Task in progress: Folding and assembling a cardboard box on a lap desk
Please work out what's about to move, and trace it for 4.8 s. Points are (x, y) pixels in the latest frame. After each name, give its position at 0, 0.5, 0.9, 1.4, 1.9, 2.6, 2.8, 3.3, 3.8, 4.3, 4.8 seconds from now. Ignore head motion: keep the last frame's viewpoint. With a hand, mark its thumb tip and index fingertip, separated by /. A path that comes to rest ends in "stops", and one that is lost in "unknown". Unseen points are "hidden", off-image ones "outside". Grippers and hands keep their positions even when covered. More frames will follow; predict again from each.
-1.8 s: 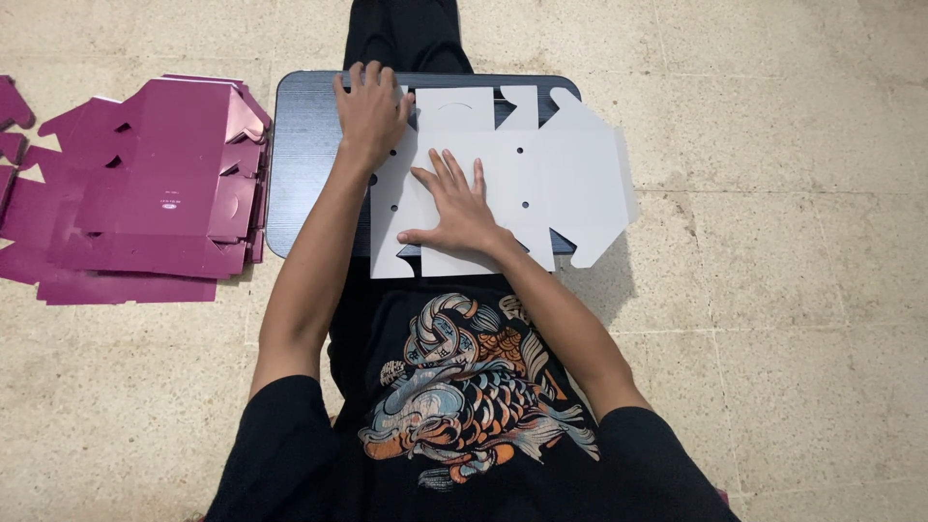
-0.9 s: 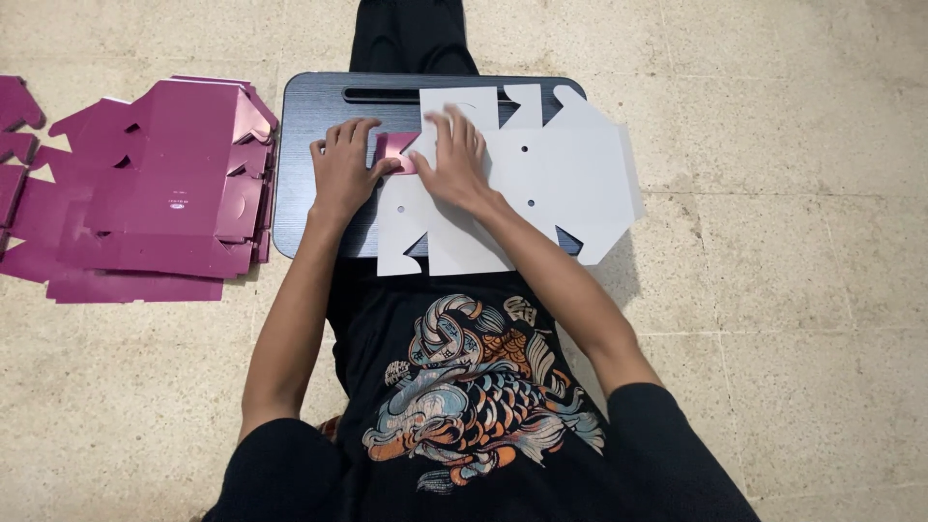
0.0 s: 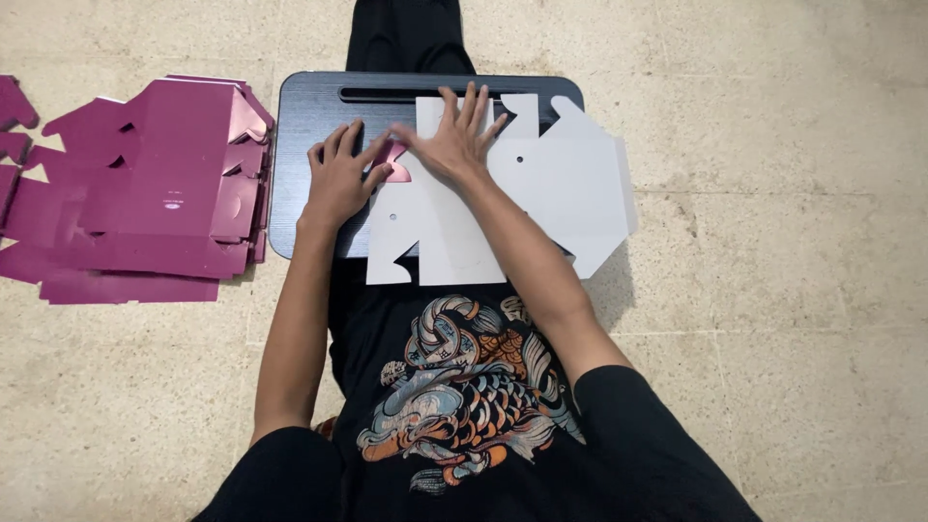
right hand: (393, 126)/(442, 91) (402, 137)/(443, 86) (408, 137)/(441, 90) (397, 140)/(443, 86) (411, 138)/(440, 95) (409, 136)/(449, 87) (400, 131)/(455, 83) (403, 133)/(451, 88) (415, 138)/(446, 91) stops

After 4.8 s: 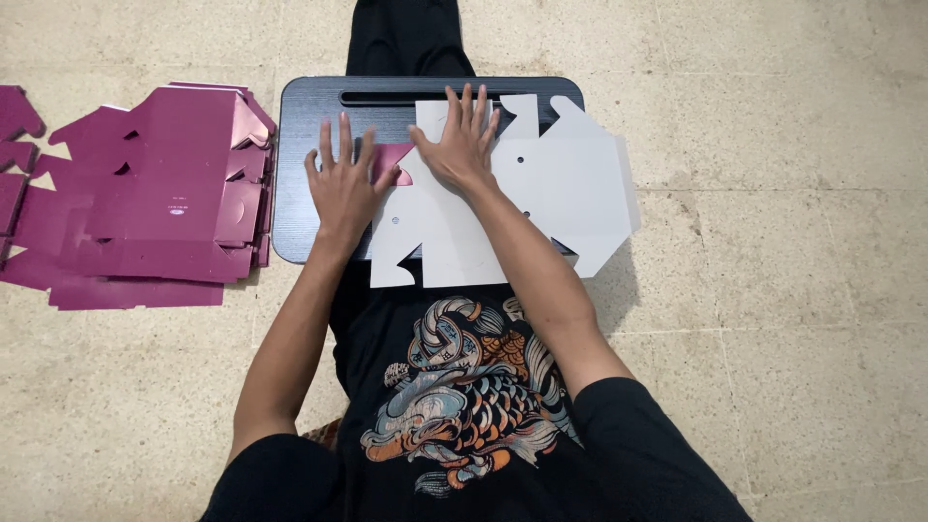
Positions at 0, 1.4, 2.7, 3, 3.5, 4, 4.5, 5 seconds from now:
white and magenta cardboard box: (499, 190) (480, 181) (482, 163) (481, 161) (483, 160) (483, 159) (479, 153) (478, 152)
left hand: (398, 167)/(373, 136) (378, 123)/(340, 70) (451, 200)/(449, 203) (453, 198)/(442, 216) (454, 196)/(442, 213) (441, 191)/(441, 205) stops
right hand: (410, 134)/(446, 90) (496, 280)/(502, 213) (520, 213)/(518, 202) (528, 210)/(531, 181) (522, 201)/(510, 178) (523, 197)/(513, 178) (503, 199)/(486, 181) (492, 197)/(472, 183)

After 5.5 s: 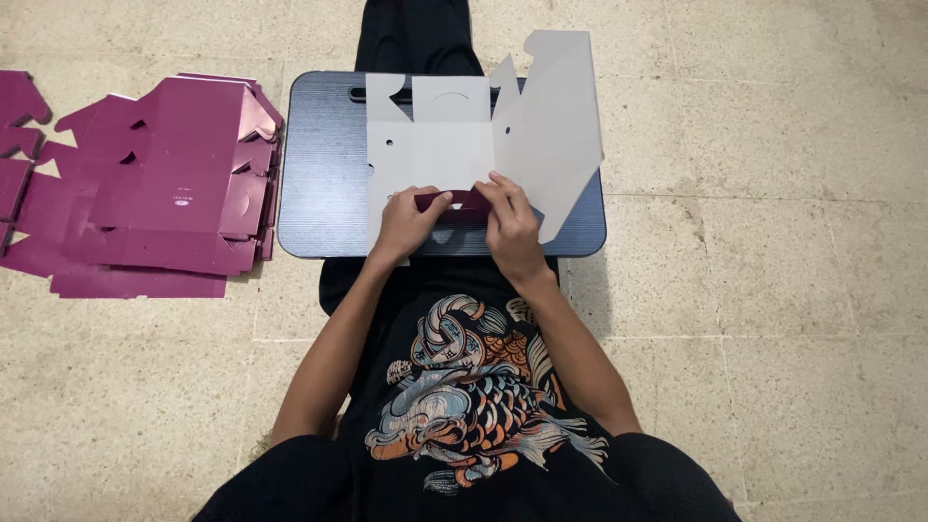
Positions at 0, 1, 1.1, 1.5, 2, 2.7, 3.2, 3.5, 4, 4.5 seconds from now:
white and magenta cardboard box: (484, 152) (462, 154) (468, 157) (484, 141) (472, 143) (468, 144) (467, 144) (465, 144) (464, 144) (434, 155)
left hand: (453, 193)/(449, 206) (460, 210)/(448, 180) (446, 215)/(422, 153) (324, 210)/(340, 182) (382, 191)/(370, 186) (405, 181)/(395, 176) (410, 179)/(401, 171) (426, 189)/(424, 187) (441, 204)/(448, 196) (492, 225)/(488, 214)
right hand: (495, 197)/(474, 183) (490, 210)/(472, 183) (496, 205)/(472, 181) (503, 181)/(482, 172) (489, 185)/(464, 168) (480, 183)/(466, 183) (477, 189)/(460, 185) (477, 190)/(457, 186) (480, 197)/(466, 192) (493, 193)/(484, 175)

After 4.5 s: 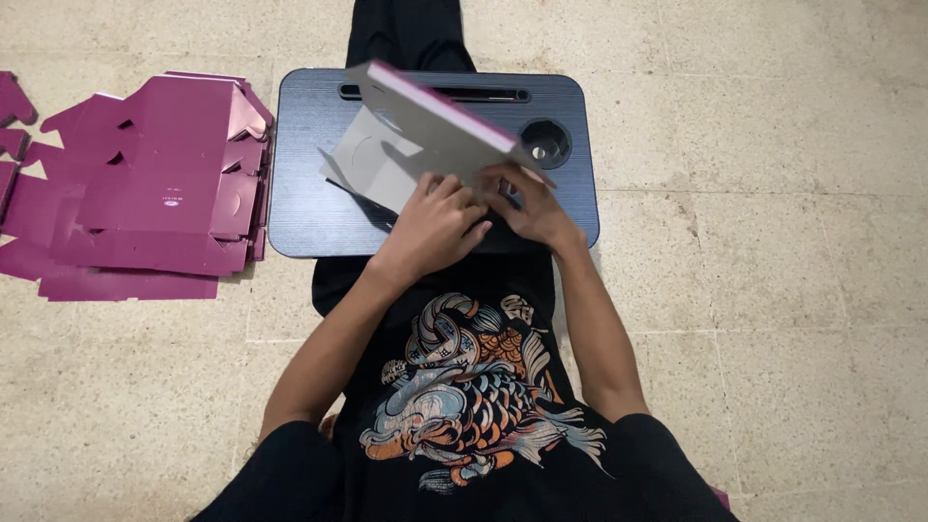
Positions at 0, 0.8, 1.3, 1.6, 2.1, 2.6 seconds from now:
left hand: (487, 222)/(483, 211) (493, 131)/(498, 131) (452, 142)/(444, 141) (444, 142)/(434, 138) (422, 220)/(431, 187) (399, 217)/(434, 199)
right hand: (487, 189)/(478, 171) (485, 167)/(486, 168) (410, 271)/(400, 239) (388, 267)/(388, 235) (471, 234)/(466, 210) (459, 229)/(469, 217)

